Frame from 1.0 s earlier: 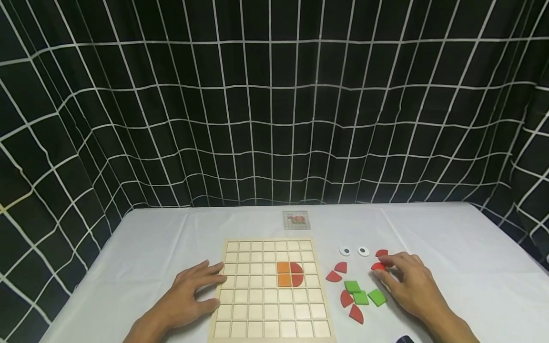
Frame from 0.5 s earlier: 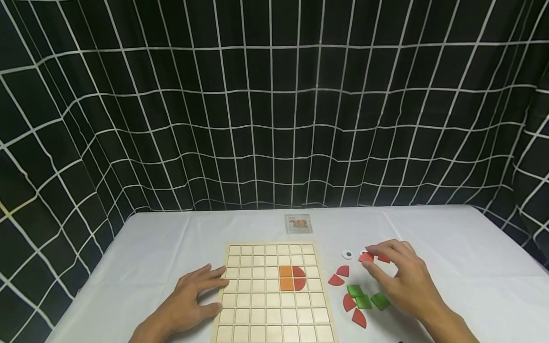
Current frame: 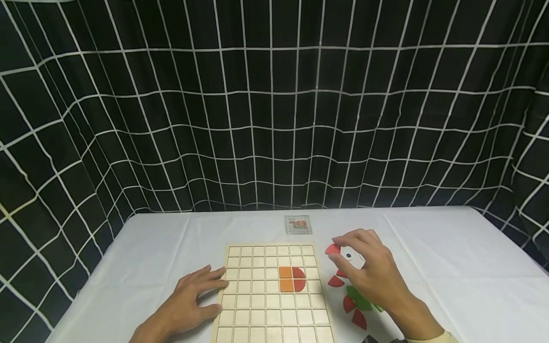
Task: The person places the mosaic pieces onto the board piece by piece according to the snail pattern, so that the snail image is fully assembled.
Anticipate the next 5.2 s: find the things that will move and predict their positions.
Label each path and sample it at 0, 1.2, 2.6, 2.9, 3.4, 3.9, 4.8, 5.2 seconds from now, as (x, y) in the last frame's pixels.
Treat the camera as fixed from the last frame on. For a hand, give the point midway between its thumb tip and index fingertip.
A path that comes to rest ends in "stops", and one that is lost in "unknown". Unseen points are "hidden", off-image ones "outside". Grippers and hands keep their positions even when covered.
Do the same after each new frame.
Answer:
red quarter-circle tile: (333, 251) (271, 262) (271, 274) stops
right hand: (338, 243) (282, 253) (281, 260) (292, 248) (339, 248) (361, 274) (348, 297) (349, 296)

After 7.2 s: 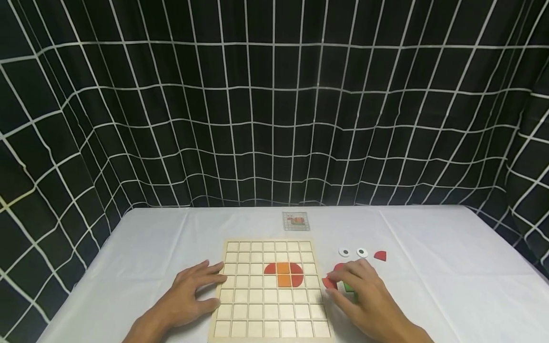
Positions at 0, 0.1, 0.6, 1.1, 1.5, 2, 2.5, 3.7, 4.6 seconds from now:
red quarter-circle tile: (329, 283) (321, 279) (283, 269) (269, 271) (269, 274) (269, 278) stops
right hand: (334, 275) (327, 271) (292, 260) (280, 262) (279, 267) (279, 271) (280, 271) (289, 264) (367, 262)

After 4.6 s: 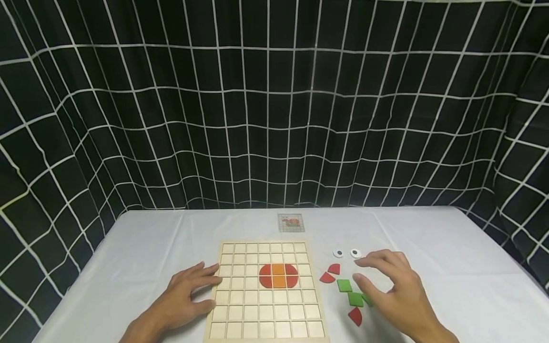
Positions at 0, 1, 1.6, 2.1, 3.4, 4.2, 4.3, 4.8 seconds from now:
red quarter-circle tile: (355, 316) (353, 314) (350, 311) (347, 300) (296, 289) (294, 294) stops
right hand: (360, 262) (353, 302) (349, 301) (345, 290) (300, 279) (299, 286) stops

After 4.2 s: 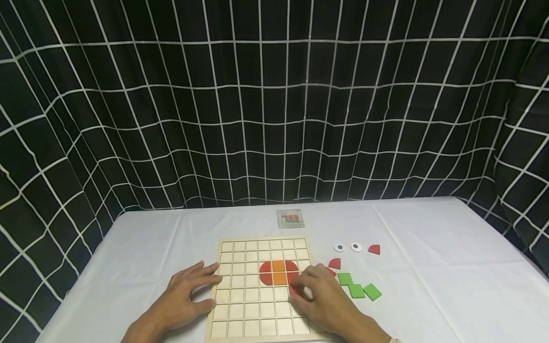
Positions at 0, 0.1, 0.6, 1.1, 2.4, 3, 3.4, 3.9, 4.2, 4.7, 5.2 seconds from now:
green square tile: (356, 291) (356, 291) (356, 291) (356, 291) (356, 291) (357, 285) (352, 276) (322, 269) (305, 271) (285, 279) (282, 288)
right hand: (300, 281) (300, 282) (301, 283) (315, 265) (359, 280) (360, 277) (355, 269) (328, 262) (312, 263) (294, 271) (291, 280)

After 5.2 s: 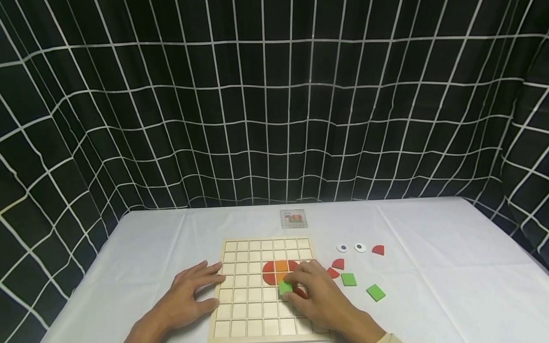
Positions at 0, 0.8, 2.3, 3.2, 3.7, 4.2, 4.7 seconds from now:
green square tile: (348, 279) (348, 279) (348, 279) (349, 279) (349, 279) (346, 269) (311, 265)
right hand: (294, 280) (298, 279) (352, 248) (353, 267) (353, 270) (351, 262) (320, 259)

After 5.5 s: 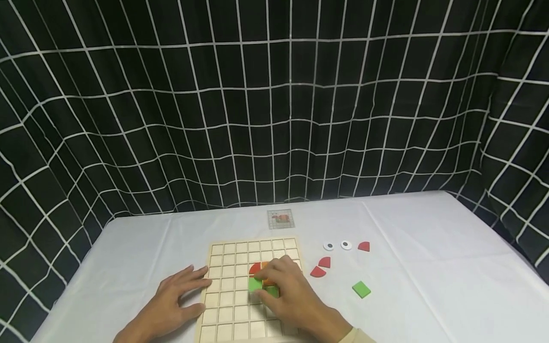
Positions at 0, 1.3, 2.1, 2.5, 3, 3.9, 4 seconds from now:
right hand: (268, 275) (269, 283) (281, 269) (307, 255) (333, 250) (323, 261) (322, 262)

